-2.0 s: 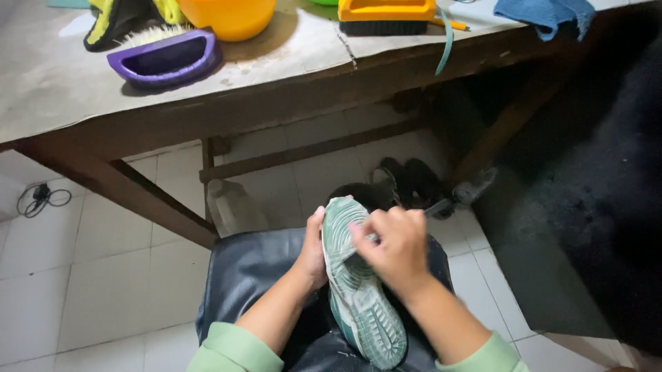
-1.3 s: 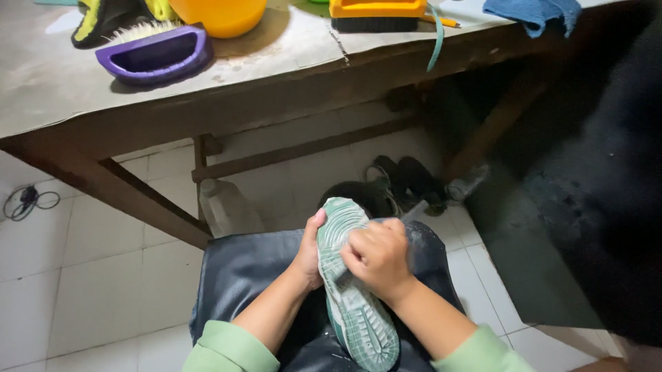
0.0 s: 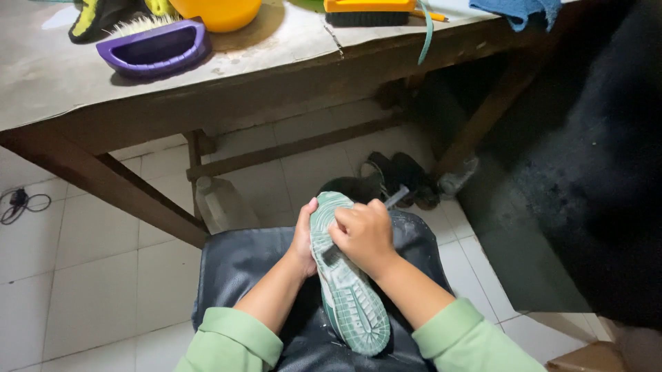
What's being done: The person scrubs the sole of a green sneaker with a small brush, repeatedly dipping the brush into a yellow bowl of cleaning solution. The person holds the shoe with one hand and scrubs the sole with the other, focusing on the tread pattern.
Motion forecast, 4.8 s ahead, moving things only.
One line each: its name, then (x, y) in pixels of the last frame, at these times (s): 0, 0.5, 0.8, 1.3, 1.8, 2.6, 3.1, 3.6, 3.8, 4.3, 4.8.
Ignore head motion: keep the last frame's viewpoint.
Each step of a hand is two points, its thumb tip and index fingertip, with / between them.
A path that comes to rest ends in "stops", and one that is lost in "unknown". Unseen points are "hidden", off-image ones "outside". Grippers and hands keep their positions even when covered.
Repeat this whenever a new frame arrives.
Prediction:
green and white sneaker: (345, 275) (350, 238) (348, 246) (348, 243) (340, 239) (339, 244) (334, 244) (336, 247) stops
small black toothbrush-style brush: (367, 221) (385, 196) (382, 202) (374, 192) (369, 232) (343, 240) (320, 221) (338, 242) (325, 223) (333, 221) (341, 237)
left hand: (321, 197)/(350, 209) (317, 172)/(346, 184) (315, 177)/(344, 188) (314, 175)/(342, 183) (306, 170)/(334, 178) (308, 168)/(334, 175) (305, 175)/(331, 182) stops
right hand: (338, 220)/(350, 234) (348, 192)/(361, 212) (345, 202)/(359, 217) (340, 195)/(355, 211) (346, 223)/(355, 216) (347, 254)/(333, 232) (336, 243)/(322, 222) (349, 257)/(333, 237) (337, 241)/(328, 229) (347, 237)/(333, 221) (351, 249)/(336, 240)

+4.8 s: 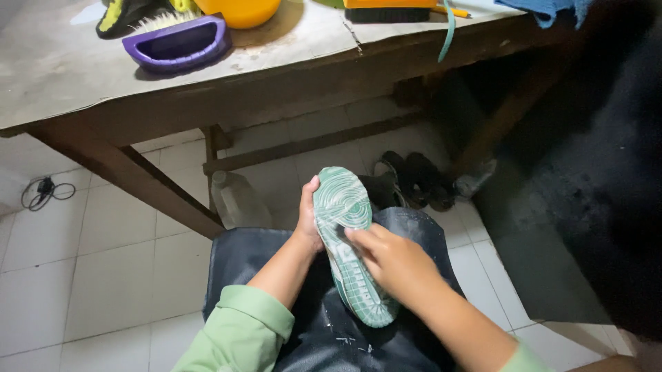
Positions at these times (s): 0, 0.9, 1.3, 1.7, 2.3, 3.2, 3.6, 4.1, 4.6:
small black toothbrush-style brush: (354, 238) (359, 245) (362, 242) (360, 241) (368, 241) (369, 233) (382, 239) (377, 249) (378, 242)
right hand: (364, 250)/(349, 241) (369, 255)/(359, 250) (373, 256)/(361, 250) (371, 259)/(357, 248) (377, 251)/(362, 245) (380, 245)/(365, 239) (389, 247)/(374, 241) (389, 258)/(372, 253) (387, 249)/(373, 246)

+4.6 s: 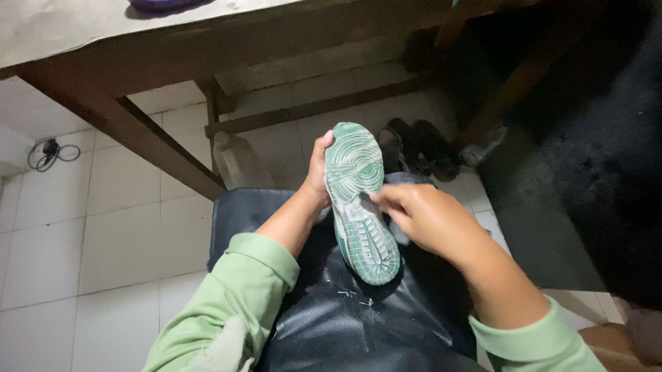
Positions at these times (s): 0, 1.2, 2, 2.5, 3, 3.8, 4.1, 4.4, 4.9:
small black toothbrush-style brush: (376, 200) (358, 188) (395, 180) (417, 162) (432, 130) (424, 146) (414, 140) (407, 143) (418, 145)
left hand: (330, 134)/(353, 131) (329, 132)/(352, 127) (325, 135)/(350, 128) (320, 141)/(345, 131) (323, 140)/(348, 129) (322, 138)/(347, 125) (322, 137)/(347, 122) (321, 140)/(344, 125) (320, 136)/(344, 119)
right hand: (385, 208)/(372, 204) (366, 200)/(357, 191) (393, 176)/(400, 182) (383, 151)/(402, 171) (390, 129)/(407, 149) (403, 134)/(416, 153) (391, 130)/(405, 150) stops

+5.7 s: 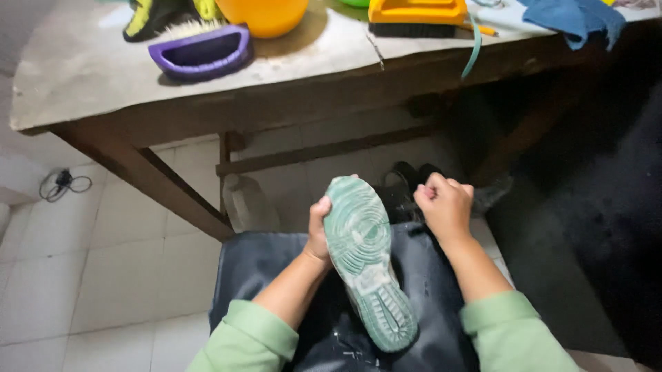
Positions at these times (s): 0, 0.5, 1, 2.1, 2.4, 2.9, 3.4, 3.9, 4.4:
small black toothbrush-style brush: (443, 198) (429, 207) (434, 203) (462, 175) (455, 176) (456, 170) (440, 168) (427, 174) (446, 180)
left hand: (333, 197)/(357, 176) (338, 195)/(363, 175) (337, 197)/(362, 175) (339, 200)/(364, 174) (340, 199)/(370, 171) (343, 200)/(376, 173) (341, 205)/(375, 176) (343, 201)/(376, 172) (336, 200)/(371, 171)
right hand: (411, 184)/(426, 197) (408, 189)/(423, 206) (407, 183)/(422, 201) (419, 164)/(433, 179) (417, 161)/(433, 177) (414, 158)/(432, 174) (403, 160)/(421, 175) (395, 156)/(414, 174) (417, 164)/(432, 183)

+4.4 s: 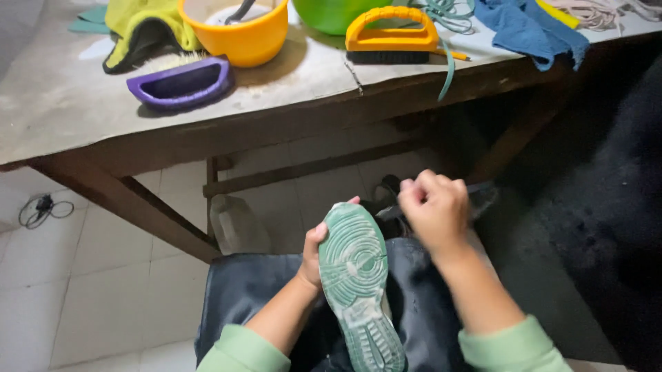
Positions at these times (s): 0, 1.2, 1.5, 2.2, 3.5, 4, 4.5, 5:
green and white sneaker: (358, 290) (359, 292) (360, 292) (362, 288) (360, 292) (359, 292) (363, 272) (351, 272)
small black toothbrush-style brush: (432, 200) (426, 231) (426, 229) (427, 223) (449, 227) (437, 253) (419, 255) (439, 222)
left hand: (324, 223)/(359, 192) (323, 217)/(353, 197) (324, 214)/(353, 197) (324, 209)/(352, 198) (324, 209)/(349, 206) (327, 224)/(341, 218) (342, 225)/(338, 191) (316, 224)/(316, 194)
right hand: (403, 185)/(418, 203) (396, 212)/(414, 232) (395, 213)/(409, 233) (390, 216)/(403, 235) (410, 222)/(418, 234) (403, 237)/(422, 257) (392, 234)/(406, 254) (404, 213)/(412, 230)

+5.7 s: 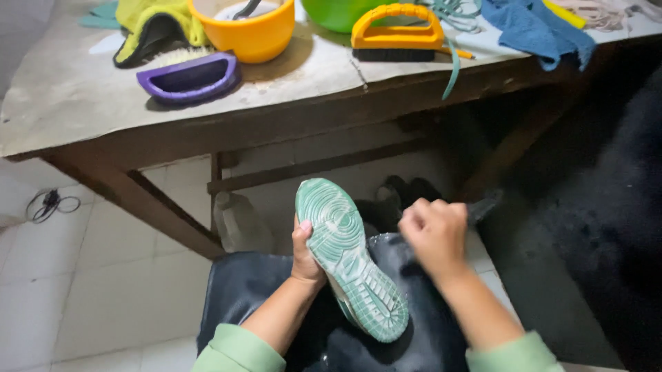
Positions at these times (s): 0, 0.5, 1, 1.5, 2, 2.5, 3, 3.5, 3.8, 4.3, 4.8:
green and white sneaker: (349, 262) (351, 263) (348, 264) (351, 271) (311, 249) (276, 223) (277, 222) (322, 237) (339, 252) (339, 248) (343, 248)
small black toothbrush-style brush: (440, 221) (426, 231) (411, 248) (414, 255) (369, 209) outside outside (402, 221) (450, 230) (430, 234) (412, 249)
left hand: (307, 223)/(308, 196) (312, 219)/(330, 206) (311, 219)/(338, 214) (311, 221)/(329, 219) (273, 205)/(315, 202) (216, 179)/(268, 170) (229, 180)/(277, 174) (299, 208)/(301, 189) (319, 230)/(317, 206) (318, 226)/(317, 200) (322, 223)/(322, 201)
right hand: (397, 220)/(405, 231) (389, 230)/(400, 242) (383, 237)/(391, 251) (383, 248)/(398, 267) (342, 216)/(343, 215) outside outside (365, 235)/(377, 231) (404, 247)/(416, 247) (395, 251)/(407, 251) (384, 260)/(394, 261)

